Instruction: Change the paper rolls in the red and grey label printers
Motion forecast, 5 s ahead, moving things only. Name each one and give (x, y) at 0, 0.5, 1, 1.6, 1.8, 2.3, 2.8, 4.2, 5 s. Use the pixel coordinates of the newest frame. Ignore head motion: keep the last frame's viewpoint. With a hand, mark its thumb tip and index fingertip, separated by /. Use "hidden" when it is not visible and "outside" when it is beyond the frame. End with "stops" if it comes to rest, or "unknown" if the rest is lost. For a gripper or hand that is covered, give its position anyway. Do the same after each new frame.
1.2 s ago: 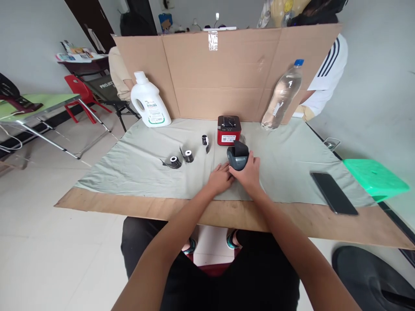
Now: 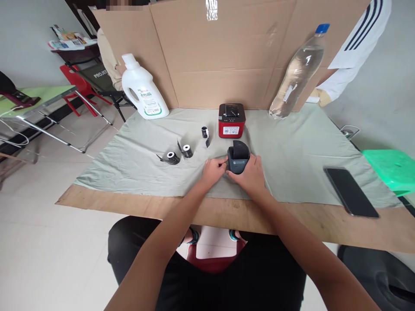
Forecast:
black paper roll: hidden hidden hidden (236, 151) (236, 151) (241, 141) (223, 146) (220, 133) (201, 137)
left hand: (223, 163)/(229, 161) (223, 161)/(229, 156) (229, 162)/(237, 155) (231, 166)/(234, 170) (231, 167)/(233, 171) (223, 154)/(223, 155) (223, 151)/(219, 143) (226, 150)/(221, 153) (225, 153)/(221, 153)
right hand: (228, 170)/(246, 155) (232, 164)/(246, 153) (258, 142)/(246, 139) (245, 147)/(240, 149) (242, 156)/(236, 152) (248, 145)/(243, 143) (226, 146)/(227, 145) (220, 130)/(218, 126) (162, 151)/(168, 151)

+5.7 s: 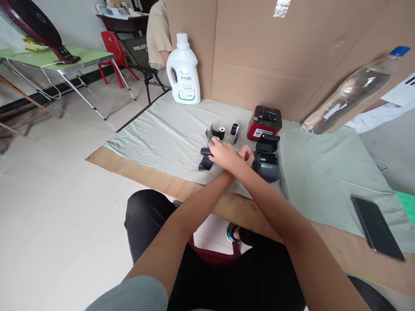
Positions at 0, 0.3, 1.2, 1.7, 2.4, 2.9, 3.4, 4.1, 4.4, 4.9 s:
black paper roll: (207, 153) (249, 140) (271, 156) (268, 157) (271, 158) (267, 154) (274, 158) (274, 158) (274, 158) hidden
left hand: (254, 156)/(251, 157) (256, 150)/(254, 143) (255, 153)/(255, 147) (258, 179)/(271, 177) (265, 176)/(272, 177) (265, 173)/(272, 174) (266, 173)/(272, 173) (268, 174)/(273, 174) (268, 176)/(272, 176) (267, 178)/(275, 178)
right hand: (211, 154)/(210, 150) (252, 139)/(246, 137) (272, 157)/(269, 152) (270, 159)/(269, 155) (269, 161)/(264, 157) (269, 158)/(267, 154) (267, 149)/(267, 142) (273, 161)/(269, 149) (272, 162)/(269, 147) (274, 161)/(273, 149)

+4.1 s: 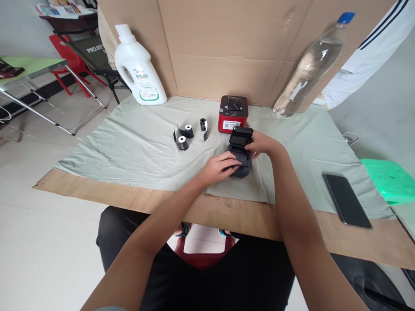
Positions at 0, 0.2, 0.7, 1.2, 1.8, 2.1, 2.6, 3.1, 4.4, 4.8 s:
grey label printer: (239, 160) (240, 160) (240, 163) (240, 163) (240, 164) (240, 164) (240, 165) (239, 164) (265, 125) (263, 122)
left hand: (236, 166)/(241, 166) (236, 169)/(241, 168) (235, 171)/(242, 170) (233, 163)/(240, 154) (237, 162)/(241, 162) (235, 158)/(235, 147) (234, 158)/(235, 151) (230, 154)/(228, 144) (237, 169)/(238, 153) (240, 173)/(241, 157)
right hand: (244, 151)/(239, 139) (242, 153)/(239, 138) (242, 152)/(241, 140) (244, 152)/(239, 143) (245, 148)/(239, 143) (244, 153)/(239, 144) (243, 154)/(236, 145) (244, 153)/(238, 144) (257, 134)/(280, 117) (256, 131)/(282, 110)

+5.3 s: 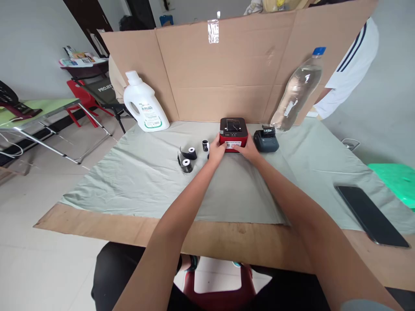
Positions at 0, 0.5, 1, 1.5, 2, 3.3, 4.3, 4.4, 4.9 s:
red label printer: (233, 135) (239, 166) (240, 169) (241, 169) (241, 168) (243, 169) (237, 169) stops
black paper roll: hidden hidden hidden hidden hidden (241, 164) (236, 158) (233, 157) (217, 152)
left hand: (226, 146)/(225, 129) (228, 187)/(223, 164) (227, 185)/(221, 163) (225, 180)/(222, 159) (220, 181)/(225, 163) (229, 179)/(230, 181) (216, 163)/(218, 165) (217, 153)/(217, 157) (215, 159)/(215, 150)
right hand: (230, 147)/(241, 126) (238, 184)/(251, 156) (240, 186)/(253, 158) (239, 186)/(252, 158) (262, 138)/(245, 137) (251, 140)/(249, 147) (235, 160)/(233, 163) unknown

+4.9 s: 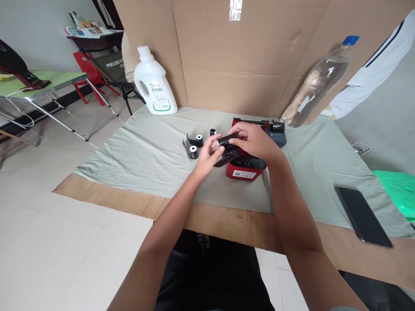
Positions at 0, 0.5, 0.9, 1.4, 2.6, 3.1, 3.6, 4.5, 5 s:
black paper roll: (198, 141) (198, 141) (198, 141) (198, 141) (198, 141) (198, 141) (198, 141) (252, 148) (245, 148)
black paper roll: (226, 140) (220, 139) (219, 137) (224, 139) (224, 127) (197, 129) stops
left hand: (224, 146)/(224, 138) (216, 141)/(217, 137) (215, 143)/(214, 135) (222, 152)/(218, 140) (219, 155)/(220, 152) (228, 161)/(228, 161) (226, 160)/(225, 162) (227, 157)/(230, 149) (237, 171)/(242, 166)
right hand: (230, 142)/(228, 139) (224, 144)/(221, 139) (223, 140)/(218, 136) (224, 140)/(221, 129) (219, 130)/(214, 117) (196, 130)/(197, 128) (195, 125)/(194, 122) (258, 152)/(253, 145) (251, 149)/(244, 149)

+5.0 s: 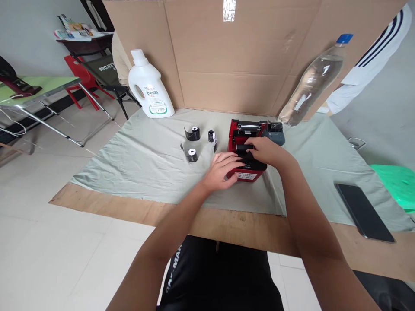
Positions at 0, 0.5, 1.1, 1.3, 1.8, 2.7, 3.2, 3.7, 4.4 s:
left hand: (238, 173)/(243, 168) (239, 174)/(248, 168) (244, 175)/(253, 168) (245, 176)/(255, 168) (247, 177)/(258, 166) (245, 173)/(252, 157) (240, 164)/(244, 155) (242, 164)/(244, 155) (240, 163)/(242, 151)
right hand: (250, 149)/(244, 150) (247, 151)/(243, 152) (265, 131)/(264, 140) (270, 122)/(266, 122) (261, 128)/(261, 134) (255, 155)/(251, 135) (255, 153)/(255, 133) (253, 142)/(252, 133) (256, 133)/(252, 142)

